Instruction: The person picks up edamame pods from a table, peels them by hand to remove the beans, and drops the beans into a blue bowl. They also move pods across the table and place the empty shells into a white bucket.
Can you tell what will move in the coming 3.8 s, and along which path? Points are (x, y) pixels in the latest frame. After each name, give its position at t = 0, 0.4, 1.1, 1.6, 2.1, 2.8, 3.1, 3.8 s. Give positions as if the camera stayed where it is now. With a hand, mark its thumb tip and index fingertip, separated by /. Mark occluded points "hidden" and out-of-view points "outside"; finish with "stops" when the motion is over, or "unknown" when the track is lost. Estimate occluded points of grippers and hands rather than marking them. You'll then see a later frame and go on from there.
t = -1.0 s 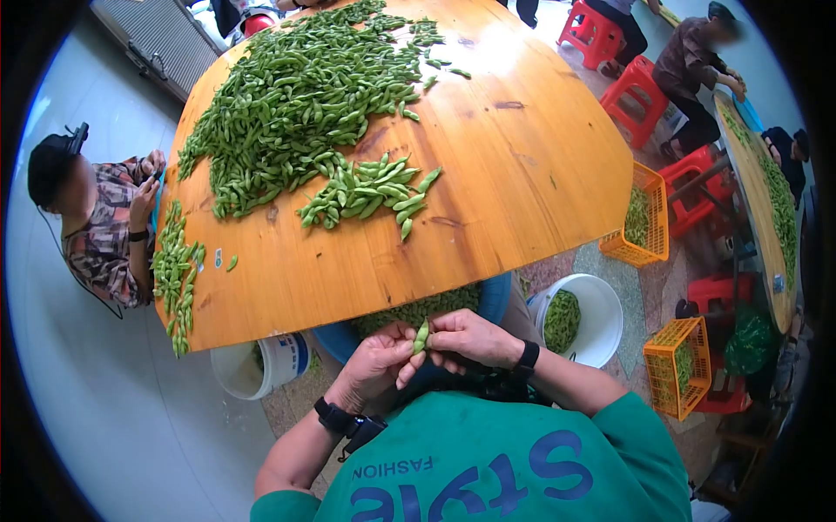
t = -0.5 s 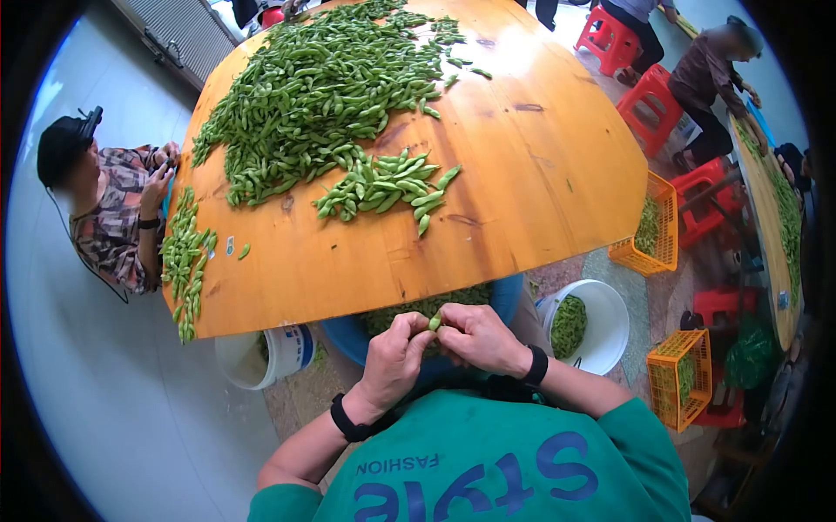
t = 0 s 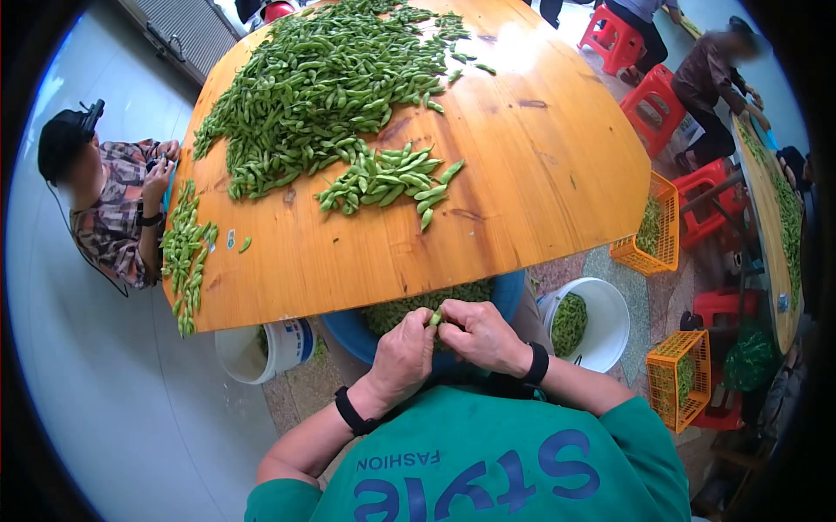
green edamame pod: (426, 218) (426, 218) (426, 218) (426, 218) (426, 218) (433, 219) (434, 262) (440, 303)
left hand: (432, 328)/(431, 314) (427, 326)/(427, 320) (433, 320)/(433, 324) (429, 323)/(438, 316) (424, 337)/(434, 329) (428, 221)/(421, 217) (435, 264)/(437, 266) (440, 309)/(430, 302)
right hand: (445, 326)/(446, 327) (440, 328)/(442, 340) (442, 329)/(450, 344) (447, 324)/(450, 333) (458, 323)/(460, 327) (564, 322)/(562, 315) (490, 296)/(483, 288) (457, 306)/(451, 297)

